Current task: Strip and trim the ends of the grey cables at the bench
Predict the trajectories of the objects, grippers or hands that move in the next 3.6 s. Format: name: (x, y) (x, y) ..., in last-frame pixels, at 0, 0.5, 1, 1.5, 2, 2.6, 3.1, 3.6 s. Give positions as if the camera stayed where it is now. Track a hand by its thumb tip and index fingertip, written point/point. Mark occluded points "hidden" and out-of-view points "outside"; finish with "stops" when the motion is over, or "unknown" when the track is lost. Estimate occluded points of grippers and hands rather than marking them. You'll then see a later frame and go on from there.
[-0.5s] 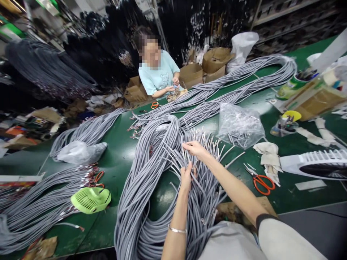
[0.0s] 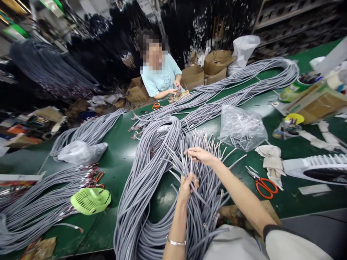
small bunch of grey cable ends: (188, 175) (186, 170) (186, 169) (190, 172) (193, 182) (190, 173) (209, 173) (214, 169)
left hand: (193, 172)/(196, 186) (188, 167)/(193, 178) (185, 163)/(189, 174) (192, 169)/(195, 183) (196, 180)/(198, 191) (196, 177)/(199, 191) (217, 172)/(216, 176) (216, 167)/(218, 172)
right hand: (190, 145)/(190, 149) (182, 149)/(184, 157) (183, 146)/(181, 148) (186, 140)/(185, 144) (204, 121)/(199, 122) (190, 143)/(189, 149) (206, 169)/(206, 162) (215, 147)/(212, 151)

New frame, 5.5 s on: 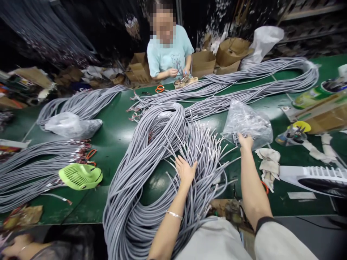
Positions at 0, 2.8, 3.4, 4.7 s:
small bunch of grey cable ends: (187, 165) (180, 179) (180, 168) (171, 164)
left hand: (194, 163)/(179, 157) (188, 174)/(185, 180) (188, 166)/(187, 178) (174, 161)/(176, 172)

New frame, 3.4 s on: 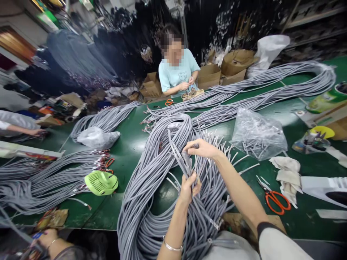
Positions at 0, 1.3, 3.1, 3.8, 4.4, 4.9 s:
small bunch of grey cable ends: (188, 173) (180, 170) (194, 188) (166, 186) (163, 205) (212, 174)
left hand: (196, 172)/(195, 184) (183, 167)/(185, 178) (202, 184)/(201, 192) (173, 177)/(169, 186) (172, 198)/(168, 203) (216, 175)/(215, 167)
right hand: (185, 152)/(186, 153) (182, 139)/(180, 140) (227, 125)/(224, 125) (189, 152)/(191, 151) (184, 162)/(184, 164) (211, 164)/(214, 164)

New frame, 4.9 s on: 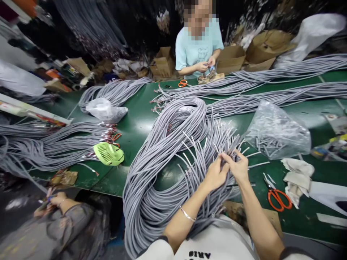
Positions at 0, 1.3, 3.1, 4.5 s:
small bunch of grey cable ends: (223, 163) (227, 172) (202, 165) hidden
left hand: (228, 166)/(226, 157) (236, 166)/(237, 178) (205, 157)/(206, 163) (165, 139)/(166, 136)
right hand: (223, 154)/(226, 155) (266, 137)/(262, 135) (278, 130)/(277, 130) (162, 161)/(164, 160)

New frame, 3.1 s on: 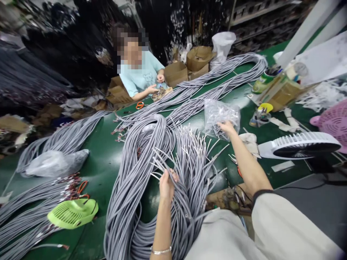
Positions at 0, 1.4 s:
large looped bundle of grey cables: (126, 179) (106, 208)
left hand: (168, 167)/(174, 172) (133, 165)/(135, 162)
right hand: (220, 119)/(221, 119) (139, 189)/(141, 186)

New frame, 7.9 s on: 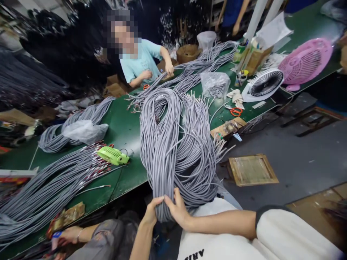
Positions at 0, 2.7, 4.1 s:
large looped bundle of grey cables: (164, 184) (178, 200) (172, 214)
left hand: (162, 197)/(163, 195) (168, 211)/(174, 191) (136, 198)/(155, 181)

